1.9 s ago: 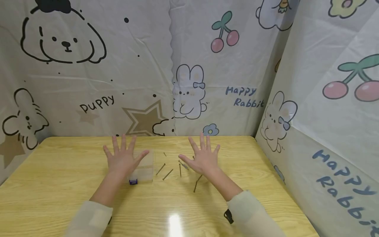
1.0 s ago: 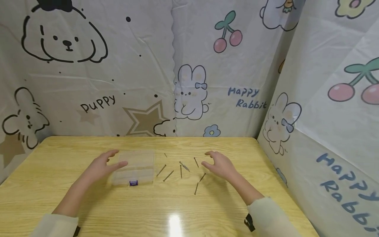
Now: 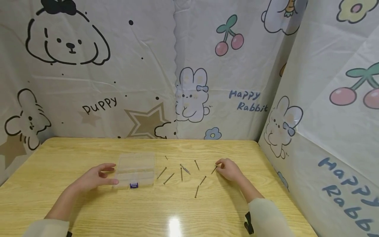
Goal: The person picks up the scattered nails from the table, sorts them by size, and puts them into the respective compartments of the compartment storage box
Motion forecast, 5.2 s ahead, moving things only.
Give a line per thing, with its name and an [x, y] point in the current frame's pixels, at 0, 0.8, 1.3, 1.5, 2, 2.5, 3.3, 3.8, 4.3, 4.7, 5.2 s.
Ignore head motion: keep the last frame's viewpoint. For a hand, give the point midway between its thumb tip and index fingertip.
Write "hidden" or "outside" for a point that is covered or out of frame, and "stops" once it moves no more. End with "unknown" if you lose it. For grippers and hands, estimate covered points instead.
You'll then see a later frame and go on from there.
long metal nail: [214, 170] [213, 170] [211, 169] [206, 168] [192, 168] [178, 168] [151, 173] [137, 177] [128, 179] [126, 180] [125, 180]
right hand: [215, 165] [215, 169] [214, 168] [210, 168] [196, 168] [184, 167] [158, 172] [145, 175] [137, 177] [135, 179] [134, 179]

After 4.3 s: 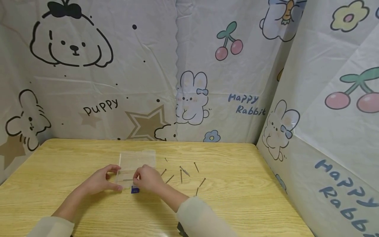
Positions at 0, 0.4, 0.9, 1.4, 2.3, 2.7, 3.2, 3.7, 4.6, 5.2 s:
right hand: [137, 178] [135, 180] [134, 180] [133, 179] [159, 167] [175, 163] [191, 163] [201, 166] [199, 170] [201, 170]

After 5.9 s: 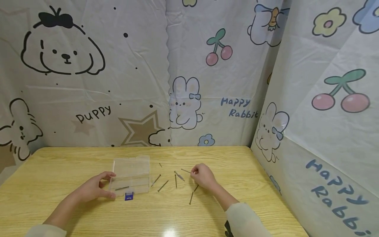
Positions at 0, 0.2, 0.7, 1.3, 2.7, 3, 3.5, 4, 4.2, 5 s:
long metal nail: [187, 171] [183, 171] [173, 173] [162, 176] [129, 187] [122, 187] [120, 188] stops
right hand: [192, 172] [189, 172] [179, 174] [169, 176] [137, 185] [132, 185] [130, 186] [129, 187] [129, 187] [135, 182]

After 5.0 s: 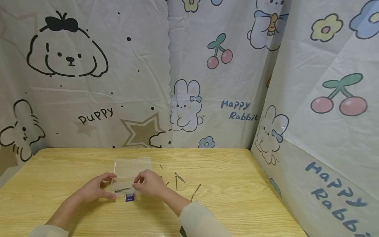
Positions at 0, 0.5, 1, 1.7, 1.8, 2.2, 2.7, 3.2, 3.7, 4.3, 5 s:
long metal nail: [198, 188] [198, 188] [198, 188] [198, 188] [198, 188] [198, 188] [198, 188] [197, 185] [194, 184] [183, 182] [167, 180]
right hand: [136, 183] [147, 182] [164, 182] [189, 181] [192, 181] [199, 183] [199, 183] [201, 184] [198, 183] [188, 181] [173, 179]

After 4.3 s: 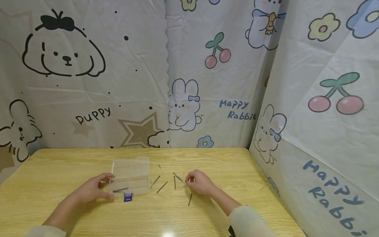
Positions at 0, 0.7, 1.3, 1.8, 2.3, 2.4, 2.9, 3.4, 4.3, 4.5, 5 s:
long metal nail: [181, 182] [165, 180] [149, 182] [136, 187] [126, 187] [125, 187] [117, 188] [117, 189] [120, 190] stops
right hand: [186, 180] [171, 178] [157, 180] [145, 184] [135, 186] [134, 186] [127, 187] [127, 188] [130, 185] [135, 183] [145, 183]

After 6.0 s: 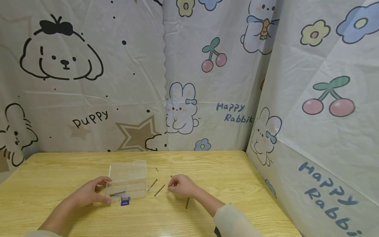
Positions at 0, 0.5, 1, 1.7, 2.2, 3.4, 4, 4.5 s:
long metal nail: [188, 203] [188, 203] [188, 202] [185, 200] [183, 199] [169, 191] [156, 189] [146, 186]
right hand: [169, 187] [183, 188] [189, 194] [191, 197] [189, 197] [176, 189] [165, 187] [156, 186]

